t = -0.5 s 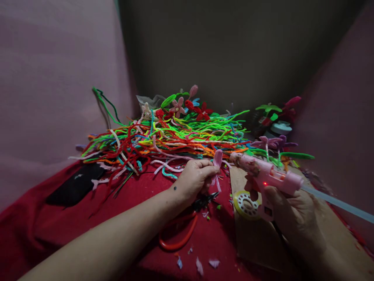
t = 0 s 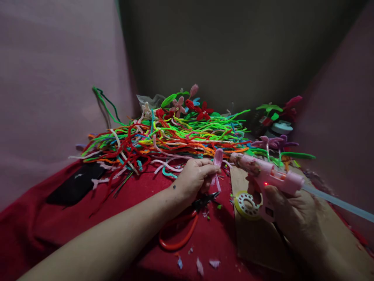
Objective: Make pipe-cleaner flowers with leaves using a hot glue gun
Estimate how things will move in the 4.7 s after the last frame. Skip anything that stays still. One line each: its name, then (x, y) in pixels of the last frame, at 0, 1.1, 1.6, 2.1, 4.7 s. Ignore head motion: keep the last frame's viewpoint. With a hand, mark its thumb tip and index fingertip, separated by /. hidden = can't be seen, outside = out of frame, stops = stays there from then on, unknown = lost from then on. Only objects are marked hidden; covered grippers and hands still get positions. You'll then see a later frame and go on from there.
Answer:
right hand: (262, 184)/(253, 190) (260, 184)/(253, 173) unknown

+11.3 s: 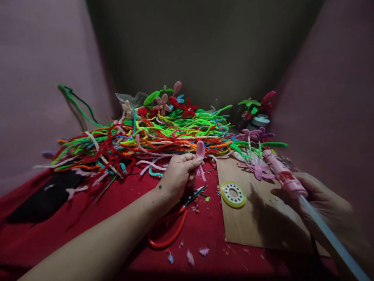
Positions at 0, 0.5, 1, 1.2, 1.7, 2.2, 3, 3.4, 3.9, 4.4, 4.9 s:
pink hot glue gun: (289, 183) (296, 194) (298, 196) stops
pink pipe-cleaner petal: (200, 152) (202, 153) (203, 153) (204, 153) (205, 154) (210, 159) (212, 164) stops
pink pipe-cleaner petal: hidden hidden (257, 164) (255, 163) (272, 149) (227, 163) (221, 164) stops
left hand: (204, 159)/(203, 166) (206, 160)/(205, 167) (207, 160)/(206, 167) (206, 160)/(205, 168) (209, 161)/(206, 170) (216, 167)/(208, 177) (217, 170)/(210, 184) stops
right hand: (275, 189)/(276, 179) (296, 200)/(294, 193) (261, 169)/(253, 173) (259, 164)/(256, 171) (266, 151)/(266, 151) (225, 165)/(225, 163) (220, 165)/(221, 163) (222, 167)/(220, 165) (220, 166)/(218, 164) (220, 167)/(217, 163) (218, 166)/(216, 162)

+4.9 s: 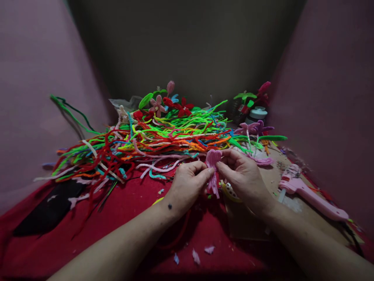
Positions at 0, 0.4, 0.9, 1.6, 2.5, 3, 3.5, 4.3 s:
pink pipe-cleaner petal: (210, 161) (209, 159) (210, 160) (211, 160) (213, 168) stops
pink pipe-cleaner petal: (217, 160) (216, 159) (216, 160) (218, 161) (217, 168) stops
left hand: (216, 168)/(210, 181) (214, 166)/(214, 177) (214, 169)/(215, 173) (212, 165)/(209, 163) (208, 165)/(211, 165) (209, 167)/(212, 166) (210, 167)/(212, 167) (209, 168)/(213, 170)
right hand: (216, 162)/(214, 159) (215, 165)/(216, 166) (214, 167)/(218, 169) (215, 171)/(221, 171) (215, 176)/(215, 173) (215, 179)/(222, 176) (216, 173)/(222, 175) (217, 175)/(210, 179)

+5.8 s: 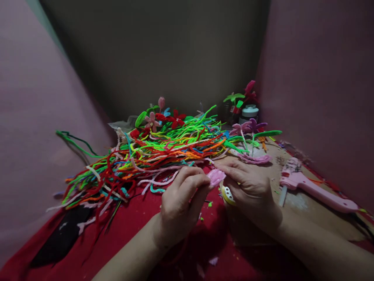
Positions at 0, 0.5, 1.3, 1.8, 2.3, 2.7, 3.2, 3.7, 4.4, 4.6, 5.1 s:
pink pipe-cleaner petal: (214, 179) (215, 178) (213, 176) (210, 173) (209, 173) (207, 173) (207, 172) (207, 172) (216, 167) (214, 168) (210, 172)
pink pipe-cleaner petal: (218, 175) (218, 175) (216, 173) (213, 171) (212, 171) (210, 171) (210, 171) (210, 170) (219, 165) (217, 166) (213, 170)
left hand: (208, 188)/(215, 186) (205, 187)/(216, 186) (200, 185)/(210, 183) (197, 183)/(207, 180) (200, 182)/(208, 181) (198, 179)/(203, 180) (198, 177)/(201, 177) (201, 174)/(198, 172) (204, 175)/(205, 174) (208, 178)/(212, 180) (205, 181)/(209, 187)
right hand: (226, 175)/(209, 168) (225, 173)/(210, 167) (222, 177)/(220, 154) (222, 176)/(218, 176) (219, 177)/(219, 181) (220, 180)/(216, 183) (220, 178)/(215, 181) (218, 179)/(213, 182) (222, 177)/(224, 181) (221, 181)/(222, 183) (217, 184)/(218, 187)

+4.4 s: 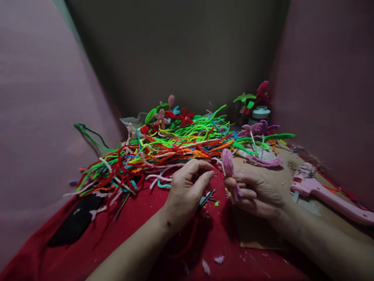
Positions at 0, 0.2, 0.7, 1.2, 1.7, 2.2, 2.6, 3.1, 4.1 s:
pink pipe-cleaner petal: (226, 165) (223, 167) (220, 171) (218, 172) (225, 168) (234, 166) (232, 168) (235, 165) (245, 170)
pink pipe-cleaner petal: (230, 164) (227, 165) (223, 169) (222, 171) (229, 167) (240, 165) (237, 167) (240, 164) (253, 168)
left hand: (214, 173)/(215, 172) (218, 176)/(222, 178) (215, 179)/(218, 185) (212, 181)/(213, 181) (202, 164)/(207, 169) (212, 170)/(210, 171) (237, 200)/(238, 178) (227, 191)/(226, 193) (214, 172)/(210, 171)
right hand: (232, 176)/(233, 180) (231, 180)/(231, 182) (226, 183)/(227, 186) (225, 182)/(229, 188) (231, 181)/(236, 184) (242, 182)/(239, 182) (237, 184)/(233, 181) (238, 180)/(238, 180) (249, 188)/(248, 189)

